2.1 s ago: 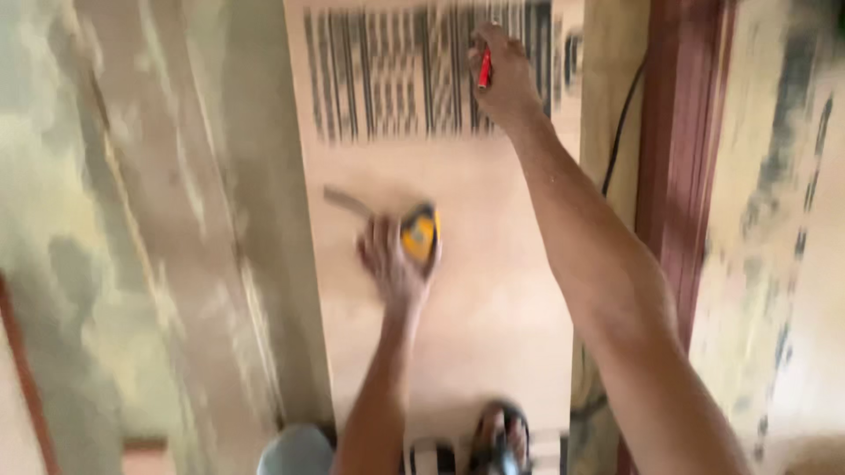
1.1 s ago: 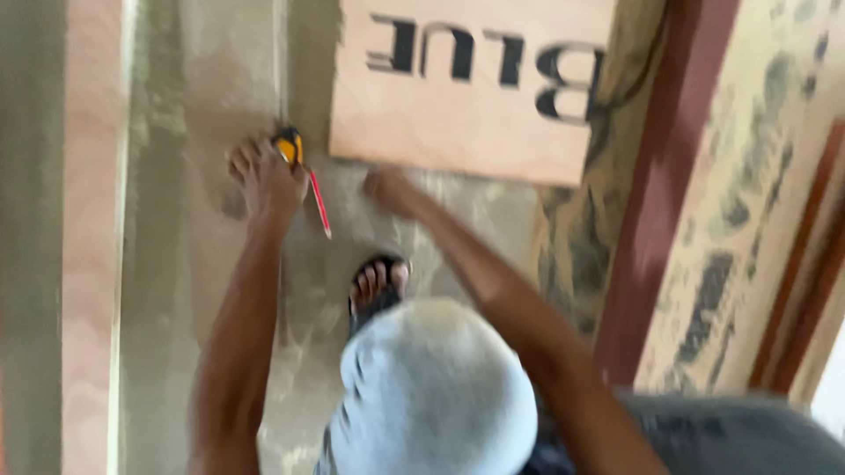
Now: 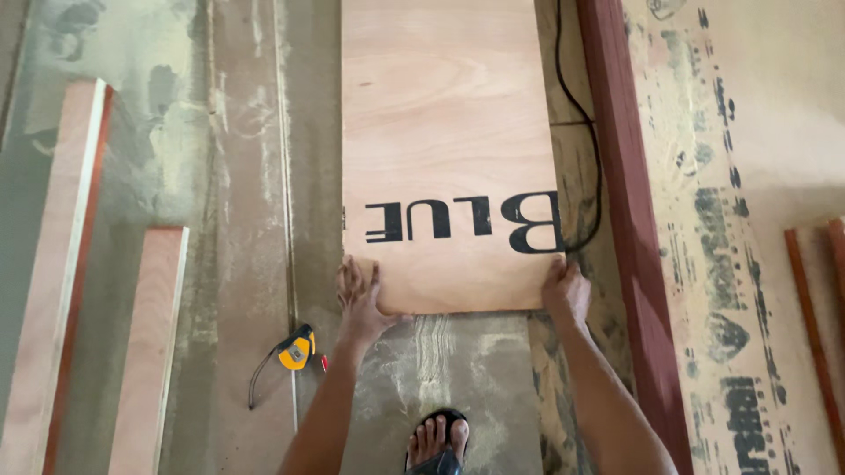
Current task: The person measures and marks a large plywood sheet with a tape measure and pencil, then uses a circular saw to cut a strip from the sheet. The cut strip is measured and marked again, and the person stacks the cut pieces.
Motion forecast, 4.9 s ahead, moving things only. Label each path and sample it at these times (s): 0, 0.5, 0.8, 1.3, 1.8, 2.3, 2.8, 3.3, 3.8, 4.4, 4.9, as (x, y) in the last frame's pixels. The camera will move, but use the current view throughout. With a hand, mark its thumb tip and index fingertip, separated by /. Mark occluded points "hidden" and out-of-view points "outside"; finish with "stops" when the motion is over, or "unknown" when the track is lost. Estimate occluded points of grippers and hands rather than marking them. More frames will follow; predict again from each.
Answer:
red pencil: (323, 362) (323, 362) (323, 362) (323, 362) (323, 362) (323, 362) (323, 362) (323, 362) (323, 362) (337, 399) (314, 353)
plywood sheet printed BLUE: (449, 152) (449, 156) (449, 164) (446, 204) (451, 163) (453, 174) (458, 211) (448, 172) stops
wide dusty brown board strip: (251, 231) (251, 231) (251, 231) (251, 231) (251, 231) (251, 231) (251, 231) (251, 231) (224, 334) (220, 293) (225, 265)
left hand: (410, 320)/(377, 265) (413, 314)/(377, 258) (415, 309)/(378, 256) (411, 305)/(361, 271) (409, 306)/(362, 275) (408, 307)/(362, 276) (410, 306)/(364, 275) (252, 454)/(196, 462) (307, 461)/(224, 454) (289, 449)/(203, 448) (277, 447)/(201, 446)
right hand: (557, 260)/(562, 277) (559, 252)/(562, 265) (559, 251)/(564, 264) (568, 278)/(558, 278) (570, 278)/(560, 276) (568, 283)/(562, 276) (573, 286)/(583, 272) (455, 286)/(446, 269) (355, 300)/(347, 287) (341, 380)/(338, 361) (308, 317)/(306, 304)

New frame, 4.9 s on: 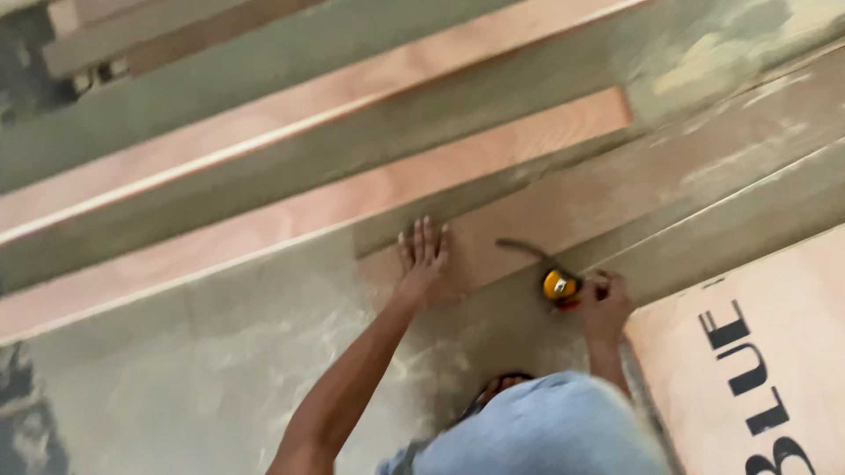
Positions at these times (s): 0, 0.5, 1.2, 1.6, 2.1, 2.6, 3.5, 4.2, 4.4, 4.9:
red pencil: (569, 305) (585, 300) stops
long brown straightedge strip: hidden outside outside outside outside outside (804, 453) (840, 412) outside (839, 405)
wide dusty brown board strip: (621, 185) (602, 191) stops
left hand: (464, 294)/(440, 226) (481, 109)/(488, 88) (480, 120)/(498, 102) (481, 119)/(498, 100) (476, 111)/(488, 98) (472, 85)/(472, 64) (574, 306)/(546, 283) (716, 401)/(685, 399) (723, 392)/(691, 394) (737, 410)/(713, 395)
right hand: (589, 279)/(599, 271) (581, 113)/(582, 110) outside outside outside outside outside (655, 467)/(669, 468) outside/(675, 470) outside/(662, 467)

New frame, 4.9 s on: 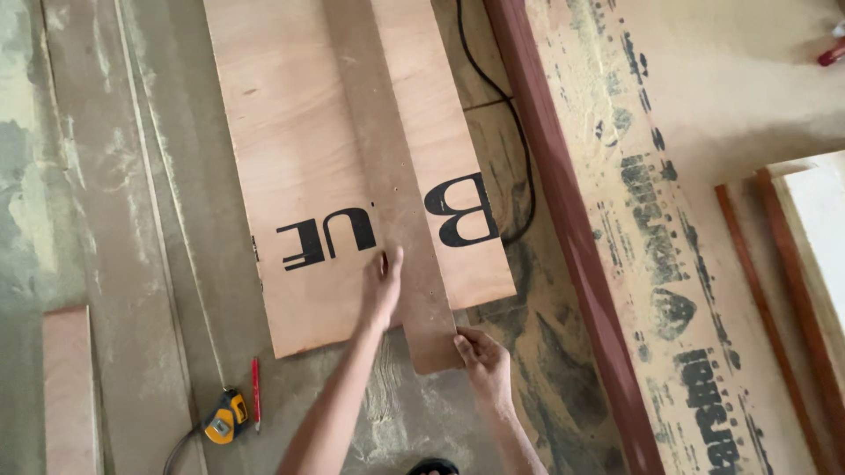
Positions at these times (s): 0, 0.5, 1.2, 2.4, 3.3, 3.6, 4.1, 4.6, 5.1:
long brown straightedge strip: (383, 165) (392, 178) (407, 211) (414, 239) (411, 235) (419, 251) (389, 149) (363, 56) (357, 36)
left hand: (399, 245)/(395, 251) (408, 281)/(385, 251) (403, 283)/(346, 247) (426, 320)/(414, 273) (431, 313)/(412, 268) (421, 201)/(413, 174) (408, 167)/(396, 138) (348, 67)/(328, 45) (344, 57)/(334, 41)
right hand: (461, 335)/(457, 328) (458, 314)/(453, 306) (467, 325)/(462, 340) (455, 314)/(458, 311) (459, 315)/(467, 312) (580, 231)/(562, 231) (594, 182)/(618, 162) (414, 61)/(426, 23) (371, 45)/(372, 9)

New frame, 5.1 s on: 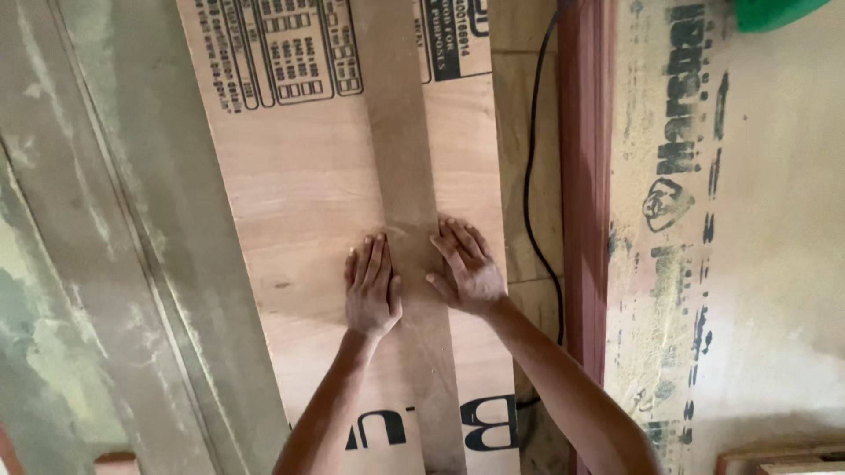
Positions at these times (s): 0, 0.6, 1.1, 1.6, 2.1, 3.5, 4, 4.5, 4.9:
long brown straightedge strip: (409, 218) (410, 219) (411, 213) (401, 171) (395, 159) (436, 375) stops
green circular saw: (782, 13) (782, 13) (782, 13) (782, 13) outside outside outside outside outside
left hand: (396, 274)/(385, 242) (395, 274)/(386, 243) (404, 258)/(384, 227) (431, 221)/(421, 185) (431, 218)/(425, 184) (458, 410)/(449, 382) (454, 448)/(448, 392) stops
right hand: (429, 275)/(436, 234) (429, 272)/(436, 234) (443, 249)/(453, 218) (520, 207)/(507, 201) outside outside outside outside outside

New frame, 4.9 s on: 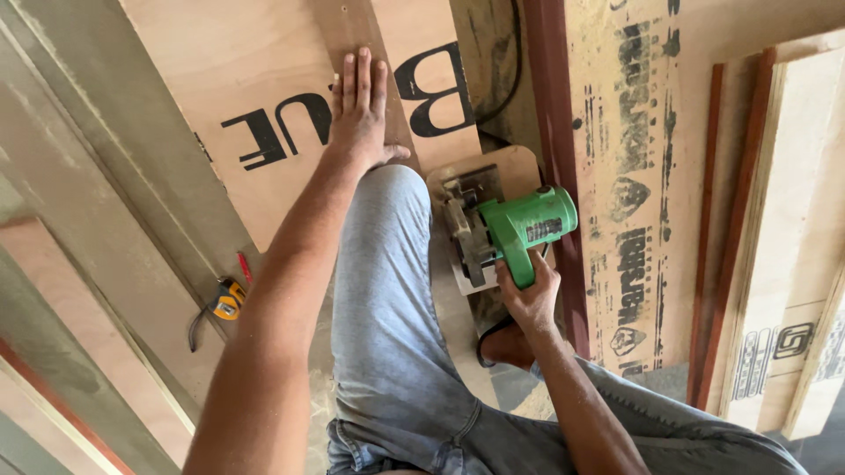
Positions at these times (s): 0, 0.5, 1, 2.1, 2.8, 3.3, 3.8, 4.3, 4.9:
long brown straightedge strip: (357, 53) (350, 42) (347, 37) (341, 18) (344, 20) outside outside outside outside
green circular saw: (508, 227) (505, 225) (502, 211) (480, 108) (464, 10) (460, 1) (462, 3) outside outside
left hand: (406, 160)/(376, 61) (406, 158)/(375, 61) (406, 159)/(377, 63) (410, 156)/(380, 64) (407, 161)/(380, 64) (361, 36)/outside outside outside outside
right hand: (500, 262)/(509, 259) (496, 256)/(504, 252) (493, 241)/(500, 240) (473, 132)/(484, 144) (448, 28)/(460, 46) (443, 33)/(449, 41) (448, 36)/(457, 47) outside outside

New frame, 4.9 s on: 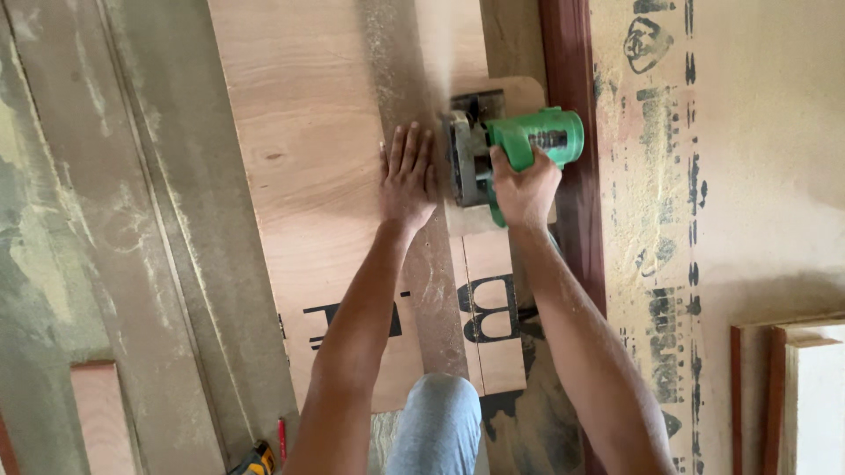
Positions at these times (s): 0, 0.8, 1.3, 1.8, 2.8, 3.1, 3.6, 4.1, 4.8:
long brown straightedge strip: (415, 191) (412, 169) (407, 118) (400, 93) (387, 3) outside outside outside outside
green circular saw: (512, 145) (509, 96) (507, 69) outside outside outside outside outside outside
left hand: (429, 167)/(426, 132) (424, 130)/(421, 93) (413, 53)/(409, 14) (416, 55)/(411, 18) outside outside outside outside outside
right hand: (499, 148)/(501, 163) (492, 93)/(491, 104) (490, 82)/(494, 96) outside outside outside outside outside outside

